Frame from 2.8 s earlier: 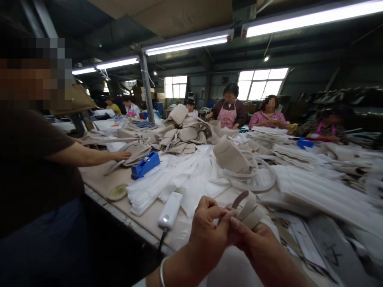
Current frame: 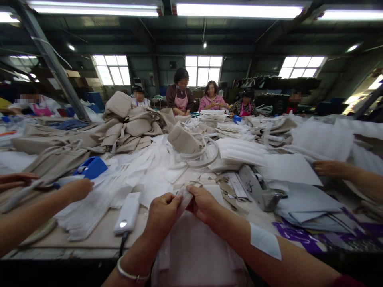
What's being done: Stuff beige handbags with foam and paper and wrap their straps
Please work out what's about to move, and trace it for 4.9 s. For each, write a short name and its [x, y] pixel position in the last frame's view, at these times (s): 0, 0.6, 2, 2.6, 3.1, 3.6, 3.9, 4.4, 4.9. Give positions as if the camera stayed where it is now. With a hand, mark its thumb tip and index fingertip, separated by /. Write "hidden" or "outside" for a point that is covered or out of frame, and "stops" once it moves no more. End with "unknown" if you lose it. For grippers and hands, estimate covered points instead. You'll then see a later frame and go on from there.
translucent white strap sleeve: [180, 206] [173, 211] [168, 218] [166, 221] [167, 219] [170, 215] [174, 210] [171, 210] [175, 206]
left hand: [181, 195]/[180, 206] [183, 192]/[181, 183] [175, 194]/[179, 191] [170, 201]/[175, 196] [175, 195]/[178, 199] [183, 188]/[185, 189] [187, 185]/[188, 187] [182, 183]/[177, 182] [168, 227]/[160, 222]
right hand: [189, 185]/[186, 188] [191, 194]/[192, 193] [200, 191]/[198, 193] [201, 191]/[199, 194] [202, 191]/[201, 194] [200, 186]/[201, 188] [201, 183]/[202, 185] [203, 185]/[204, 188] [200, 189]/[203, 193]

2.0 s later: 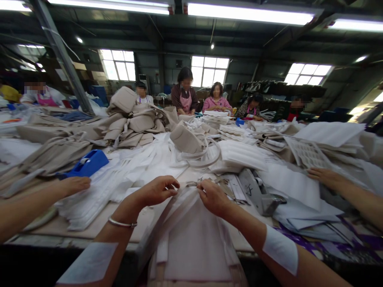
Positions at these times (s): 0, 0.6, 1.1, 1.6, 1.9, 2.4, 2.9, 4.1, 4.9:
beige handbag strap: [183, 195] [181, 196] [182, 195] [185, 194] [187, 194] [186, 195] [183, 198] [183, 200] [191, 196]
translucent white strap sleeve: [168, 215] [166, 217] [166, 215] [169, 212] [173, 208] [171, 208] [174, 204] [182, 200] [196, 184]
translucent white strap sleeve: hidden hidden hidden hidden hidden hidden hidden [201, 165] [212, 162]
left hand: [176, 191]/[180, 190] [170, 198]/[175, 194] [176, 193]/[178, 197] [184, 187]/[185, 187] [188, 184]/[189, 186] [183, 182]/[178, 180] [168, 223]/[159, 218] [177, 210]/[182, 221] [189, 199]/[190, 214]
right hand: [201, 190]/[199, 193] [202, 191]/[200, 193] [203, 191]/[201, 194] [201, 186]/[202, 188] [201, 183]/[202, 185] [203, 186]/[204, 188] [200, 189]/[202, 193] [207, 179]/[201, 168] [205, 164]/[207, 162]

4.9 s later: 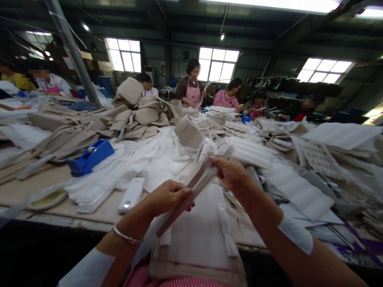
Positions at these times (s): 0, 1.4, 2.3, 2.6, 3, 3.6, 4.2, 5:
beige handbag strap: [194, 188] [176, 169] [188, 175] [191, 172] [191, 159] [155, 123] [177, 181] [179, 188]
translucent white strap sleeve: [200, 177] [179, 141] [200, 144] [201, 148] [193, 160] [146, 126] [174, 153] [172, 164]
translucent white strap sleeve: [221, 153] [212, 149] hidden hidden hidden [232, 171] stops
left hand: [193, 190]/[193, 205] [177, 135]/[182, 138] [196, 166]/[198, 174] [195, 165]/[195, 174] [184, 154]/[181, 148] [83, 131]/[87, 112] [176, 159]/[177, 162] [177, 177]/[176, 185]
right hand: [211, 157]/[212, 156] [217, 155]/[219, 150] [195, 155]/[202, 166] [201, 160]/[201, 165] [202, 153]/[190, 146] [194, 161]/[192, 154] [180, 184]/[182, 191] [183, 197]/[186, 209]

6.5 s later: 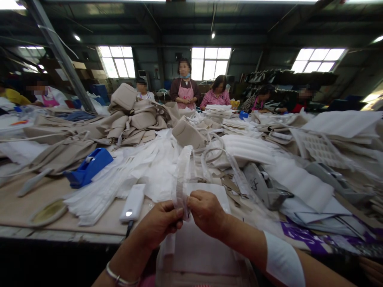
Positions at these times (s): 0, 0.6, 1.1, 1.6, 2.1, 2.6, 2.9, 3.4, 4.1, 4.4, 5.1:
beige handbag strap: [181, 187] [183, 187] [179, 188] [189, 189] [189, 188] [187, 194] [185, 193] [184, 197] [189, 199] [189, 197] [188, 192]
translucent white strap sleeve: [185, 169] [180, 171] [180, 173] [188, 173] [191, 170] [186, 181] [185, 182] [182, 190] [187, 193] [187, 191] [187, 189]
left hand: [186, 209]/[186, 213] [183, 215]/[188, 220] [175, 208]/[175, 215] [186, 225]/[190, 228] [187, 213]/[189, 220] [190, 218]/[191, 222] [189, 211]/[191, 216] [187, 215]/[188, 218] [189, 214]/[189, 217] [190, 199]/[186, 207] [190, 191]/[187, 199]
right hand: [189, 203]/[185, 208] [179, 209]/[181, 215] [185, 219]/[183, 225] [182, 212]/[185, 220] [186, 222]/[186, 224] [187, 217]/[194, 225] [190, 220]/[193, 227] [187, 218]/[194, 225] [186, 211]/[193, 217] [190, 207]/[195, 214] [190, 203]/[191, 208]

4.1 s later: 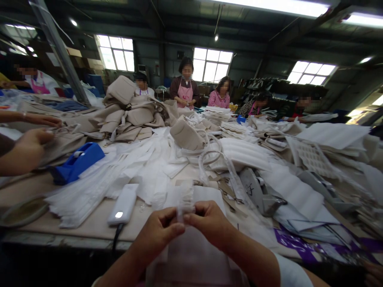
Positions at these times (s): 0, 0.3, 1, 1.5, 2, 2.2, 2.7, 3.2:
beige handbag strap: [187, 204] [187, 202] [186, 197] [186, 195] [183, 206] [184, 208] [193, 224] [186, 223]
translucent white strap sleeve: [186, 198] [185, 196] [185, 193] [183, 199] [174, 215] [175, 220] [195, 222] [186, 223]
left hand: [187, 221]/[186, 224] [188, 205]/[183, 213] [188, 196]/[184, 203] [179, 207]/[176, 207] [168, 234]/[162, 242] [167, 245]/[165, 247] [182, 240]/[188, 238] [179, 233]/[177, 223]
right hand: [184, 218]/[191, 224] [187, 214]/[192, 221] [187, 208]/[187, 214] [187, 195]/[193, 200] [182, 207]/[187, 213] [187, 203]/[194, 209] [183, 217]/[187, 222] [183, 226]/[182, 233]

